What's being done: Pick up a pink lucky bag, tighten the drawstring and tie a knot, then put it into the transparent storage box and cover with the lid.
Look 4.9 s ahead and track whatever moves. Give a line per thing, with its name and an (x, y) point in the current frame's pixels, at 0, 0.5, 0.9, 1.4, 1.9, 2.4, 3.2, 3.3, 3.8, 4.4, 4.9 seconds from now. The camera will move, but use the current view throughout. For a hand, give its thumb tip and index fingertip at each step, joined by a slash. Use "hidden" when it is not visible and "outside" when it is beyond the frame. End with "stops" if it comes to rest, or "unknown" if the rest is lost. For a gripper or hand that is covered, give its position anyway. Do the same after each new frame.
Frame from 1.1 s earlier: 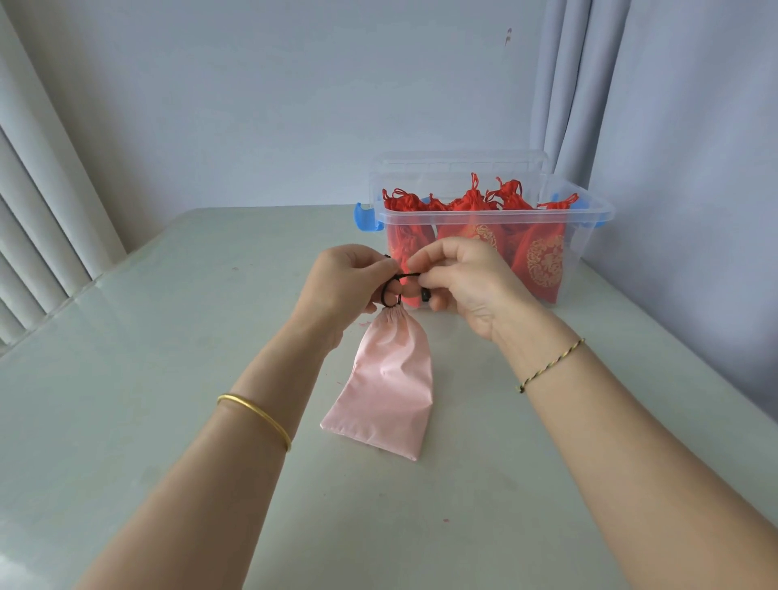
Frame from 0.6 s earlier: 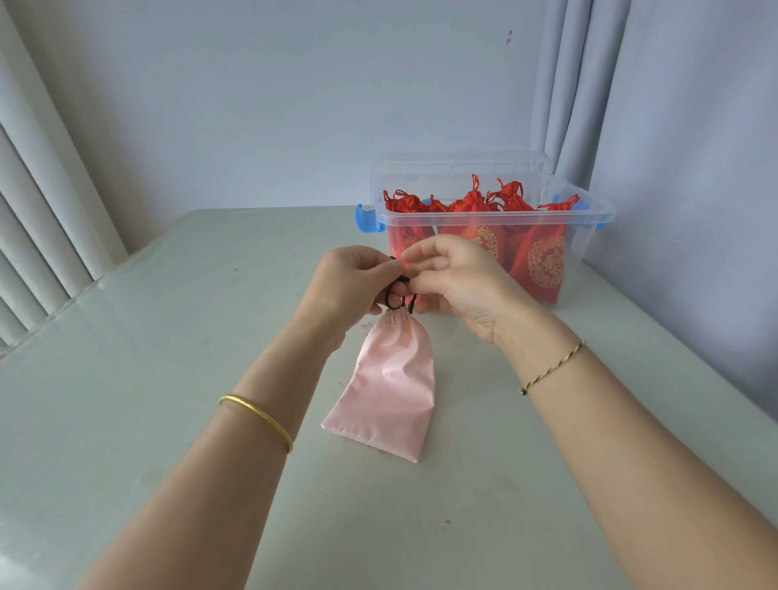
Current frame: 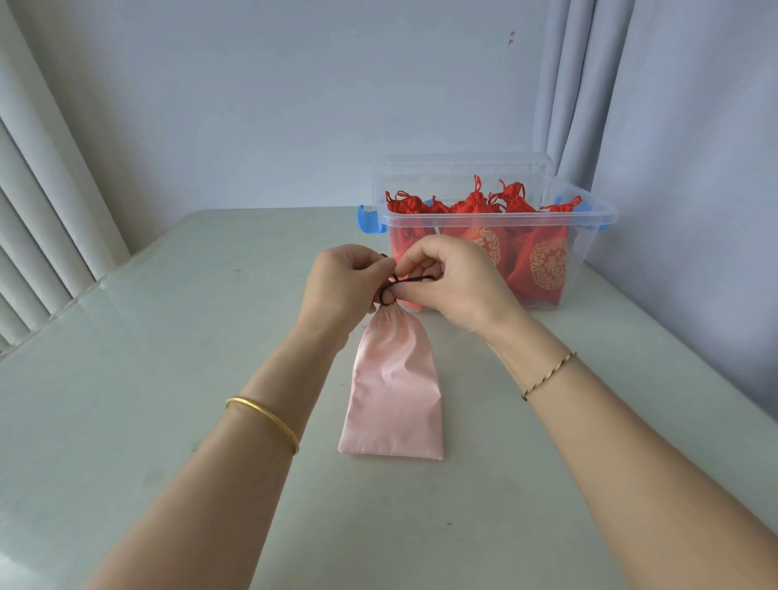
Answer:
pink drawstring bag: (393, 387) (393, 381) (393, 377) (392, 371) (373, 349) (365, 349) (374, 365) (358, 361) (431, 188) (448, 233) (448, 233)
clear plastic lid with blue handle: (463, 197) (463, 197) (463, 197) (463, 197) (463, 197) (463, 197) (463, 197) (463, 197) (471, 194) (478, 192) (483, 179)
left hand: (389, 262)/(395, 277) (378, 260)/(388, 273) (376, 260)/(376, 257) (405, 269)/(409, 264) (396, 264)/(401, 261) (377, 257)/(370, 261) (376, 281)/(370, 282) (379, 275)/(377, 277) (406, 134)/(391, 125) (402, 155)/(397, 153) (408, 142)/(407, 137)
right hand: (387, 292)/(395, 274) (386, 280)/(384, 271) (396, 282)/(388, 285) (404, 277)/(413, 282) (401, 272)/(409, 276) (404, 273)/(399, 270) (432, 280)/(420, 271) (427, 285)/(410, 264) (508, 133)/(512, 126) (593, 147)/(575, 140) (605, 135)/(603, 120)

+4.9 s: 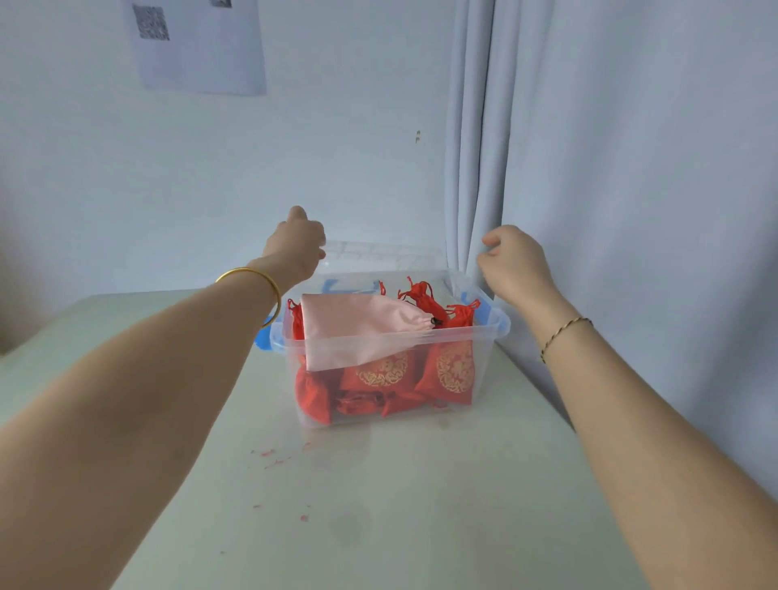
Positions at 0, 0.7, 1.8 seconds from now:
clear plastic lid with blue handle: (391, 279) (383, 291) (384, 297)
left hand: (314, 245)/(314, 238) (315, 316)/(317, 289) (292, 310)/(258, 285)
right hand: (492, 250)/(491, 233) (489, 295)/(493, 270) (483, 304)/(514, 275)

